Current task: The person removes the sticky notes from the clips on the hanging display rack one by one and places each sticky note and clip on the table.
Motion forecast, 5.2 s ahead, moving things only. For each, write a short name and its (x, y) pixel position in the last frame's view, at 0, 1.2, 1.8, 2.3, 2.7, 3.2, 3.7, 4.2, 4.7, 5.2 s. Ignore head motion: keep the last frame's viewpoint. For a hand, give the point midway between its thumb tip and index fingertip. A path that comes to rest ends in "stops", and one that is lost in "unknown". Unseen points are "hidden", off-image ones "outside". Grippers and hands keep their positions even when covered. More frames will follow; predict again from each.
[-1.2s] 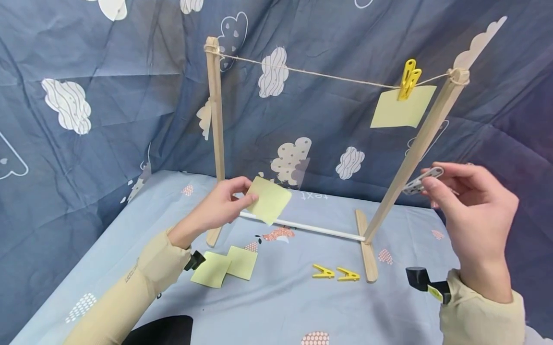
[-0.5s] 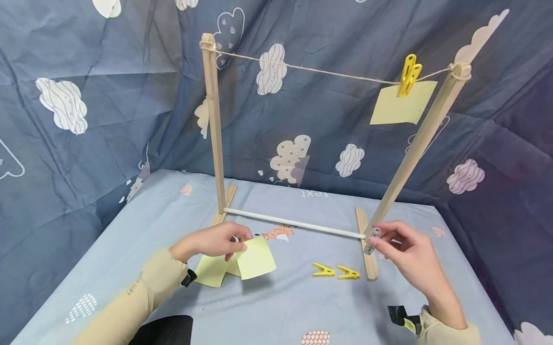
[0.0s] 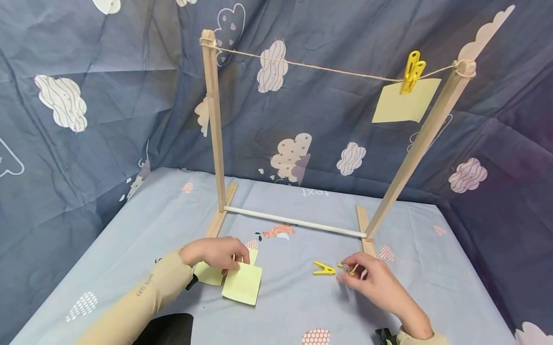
gray clothespin: (349, 270) (342, 297) (345, 301) (348, 304) stops
left hand: (250, 268) (257, 272) (255, 272) (257, 269) (273, 227) (300, 155) (323, 124) (377, 118) (400, 108) (397, 108)
right hand: (349, 271) (343, 304) (342, 294) (355, 270) (377, 224) (441, 124) (437, 64) (421, 59) (423, 57) (419, 64)

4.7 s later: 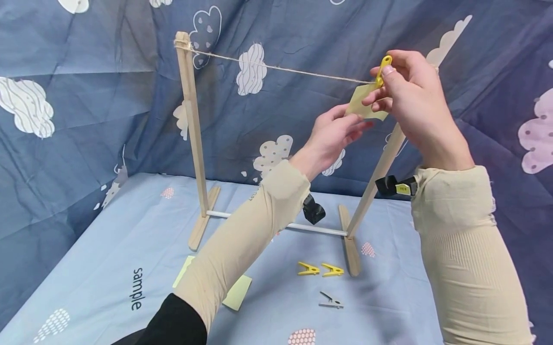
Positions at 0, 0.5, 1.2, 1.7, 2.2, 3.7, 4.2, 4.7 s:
yellow sticky note: (367, 103) (370, 106) (367, 110) (361, 111) (361, 114) (305, 152) (263, 183) (239, 210)
yellow clothespin: (383, 72) (382, 75) (382, 78) (384, 73) (394, 64) (416, 105) (417, 141) (386, 190)
left hand: (373, 110) (371, 110) (365, 113) (358, 116) (355, 118) (299, 147) (261, 173) (241, 202)
right hand: (391, 62) (388, 68) (391, 67) (395, 58) (409, 48) (432, 89) (427, 132) (390, 192)

